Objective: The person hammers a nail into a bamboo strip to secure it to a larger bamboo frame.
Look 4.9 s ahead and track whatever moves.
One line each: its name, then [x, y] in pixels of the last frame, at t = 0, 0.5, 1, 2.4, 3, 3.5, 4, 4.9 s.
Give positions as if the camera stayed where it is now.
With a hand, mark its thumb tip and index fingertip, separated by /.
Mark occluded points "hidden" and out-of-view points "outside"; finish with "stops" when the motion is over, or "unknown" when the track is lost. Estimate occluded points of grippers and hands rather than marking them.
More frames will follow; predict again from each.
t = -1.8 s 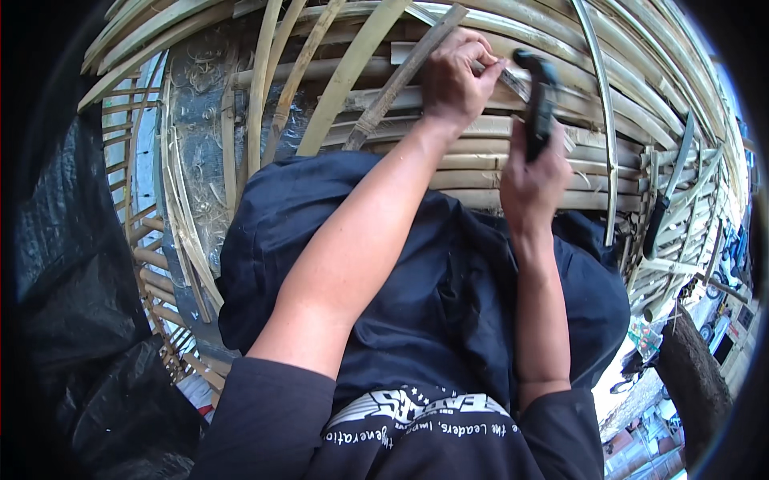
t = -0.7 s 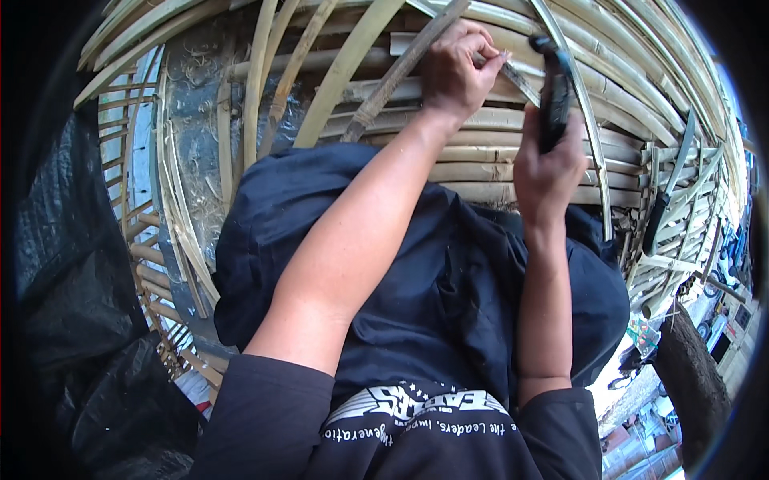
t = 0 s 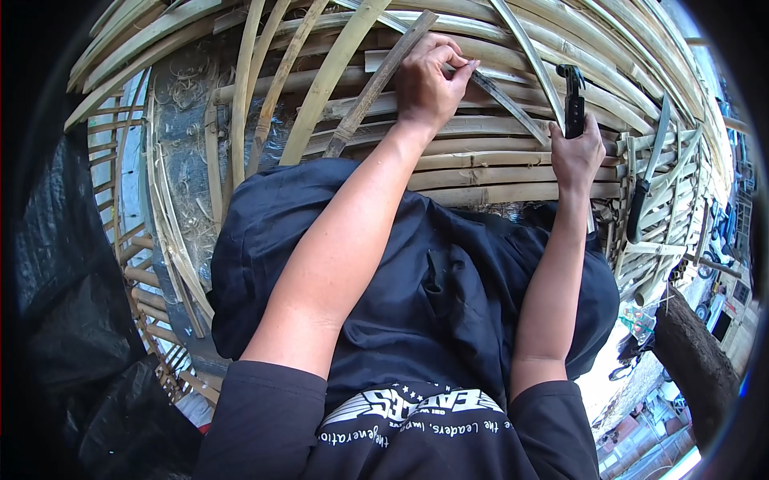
black claw hammer: [574, 101] [641, 80] [590, 98] [503, 101] [517, 102] [504, 105] [502, 105] [528, 102]
long thin bamboo strip: [549, 94] [615, 72] [619, 80] stops
right hand: [553, 123]/[572, 120] [620, 93]/[632, 99] [572, 111]/[573, 122] [488, 125]/[507, 112] [492, 120]/[511, 111] [483, 126]/[501, 115] [486, 125]/[504, 113] [497, 119]/[517, 111]

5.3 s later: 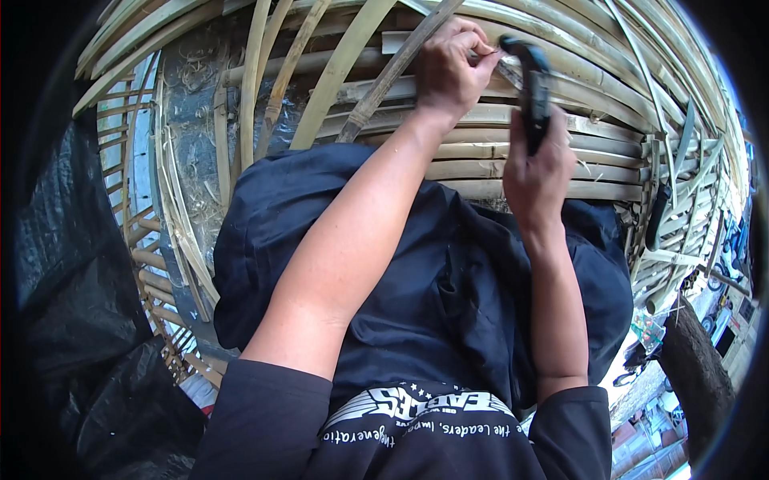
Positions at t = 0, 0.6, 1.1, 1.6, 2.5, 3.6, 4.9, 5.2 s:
black claw hammer: [536, 95] [539, 90] [550, 92] [532, 90] [570, 94] [529, 88] [574, 95] [553, 91]
right hand: [513, 111]/[533, 104] [511, 106]/[533, 97] [521, 109]/[538, 102] [509, 106]/[529, 103] [529, 108]/[546, 104] [509, 106]/[527, 102] [520, 102]/[542, 99] [519, 106]/[542, 99]

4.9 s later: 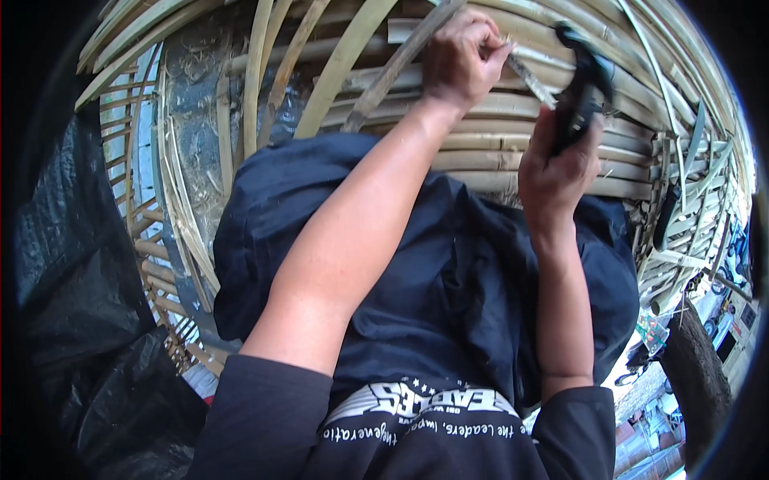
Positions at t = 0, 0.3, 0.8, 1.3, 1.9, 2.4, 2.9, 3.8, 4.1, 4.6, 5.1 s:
black claw hammer: [583, 94] [561, 89] [538, 93] [526, 93] [583, 96] [589, 105] [587, 97] [572, 91] [578, 96] [547, 91] [529, 94]
right hand: [527, 99]/[550, 97] [527, 104]/[550, 97] [521, 106]/[541, 100] [526, 105]/[546, 105] [540, 106]/[560, 105] [538, 114]/[559, 112] [525, 99]/[544, 100] [530, 103]/[549, 106] [538, 104]/[558, 105] [522, 106]/[545, 104] [511, 106]/[528, 108]

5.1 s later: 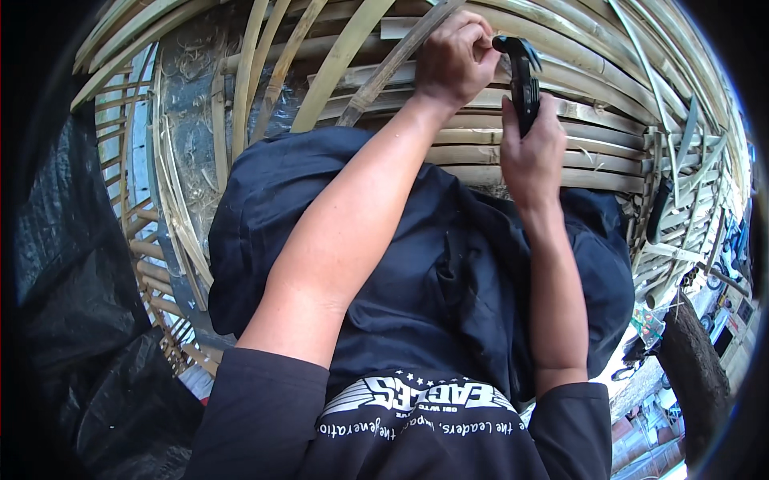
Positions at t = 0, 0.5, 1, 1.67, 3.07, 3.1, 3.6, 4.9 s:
black claw hammer: [525, 85] [614, 94] [562, 83] [550, 83] [526, 83] [538, 88] [566, 92] [524, 87]
left hand: [502, 49]/[488, 49] [506, 44]/[491, 30] [504, 46]/[490, 43] [498, 46]/[484, 47] [499, 44]/[485, 47] stops
right hand: [506, 96]/[524, 99] [589, 94]/[585, 108] [536, 92]/[540, 103] [529, 95]/[542, 100] [514, 105]/[538, 95] [511, 107]/[536, 96] [524, 102]/[553, 99] [512, 105]/[532, 98]

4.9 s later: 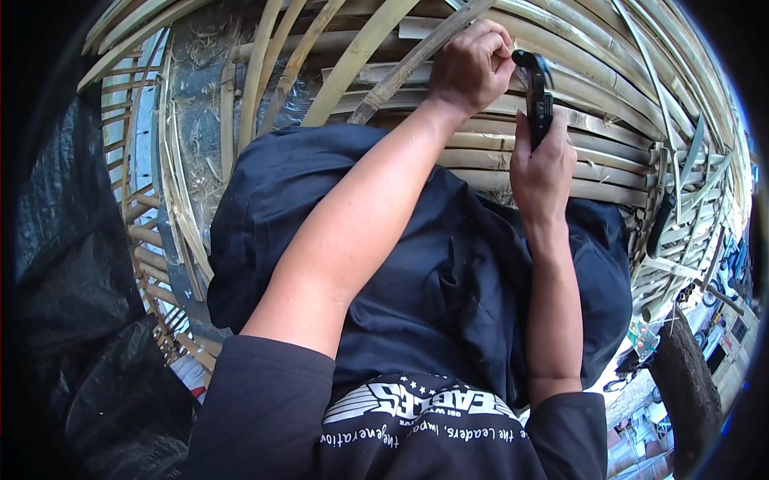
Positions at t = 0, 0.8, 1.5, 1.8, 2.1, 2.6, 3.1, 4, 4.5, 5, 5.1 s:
black claw hammer: [538, 97] [577, 105] [566, 103] [597, 109] [556, 97] [534, 97] [537, 96] [555, 97] [540, 96] [538, 98] [586, 107]
right hand: [525, 114]/[545, 108] [540, 113]/[558, 117] [535, 117]/[554, 116] [551, 113]/[569, 117] [527, 111]/[547, 110] [528, 111]/[550, 113] [519, 111]/[537, 110] [533, 109]/[553, 110] [518, 116]/[541, 116] [522, 112]/[543, 107] [545, 114]/[565, 113]

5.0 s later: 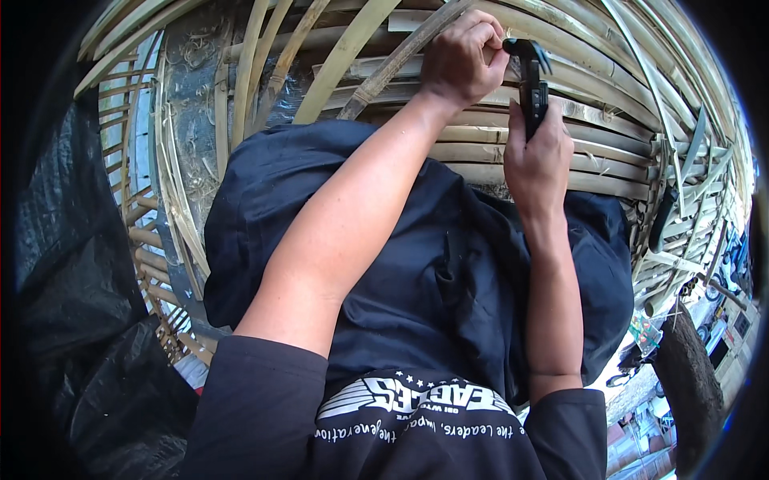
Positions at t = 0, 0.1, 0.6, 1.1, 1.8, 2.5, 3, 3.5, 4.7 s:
black claw hammer: [533, 88] [583, 96] [600, 99] [578, 93] [553, 89] [581, 93] [555, 88] [531, 87] [646, 108]
right hand: [517, 103]/[539, 97] [541, 104]/[562, 103] [546, 100]/[563, 103] [542, 103]/[567, 101] [528, 101]/[547, 104] [540, 95]/[557, 106] [525, 99]/[544, 101] [511, 103]/[532, 99] [605, 101]/[606, 108]

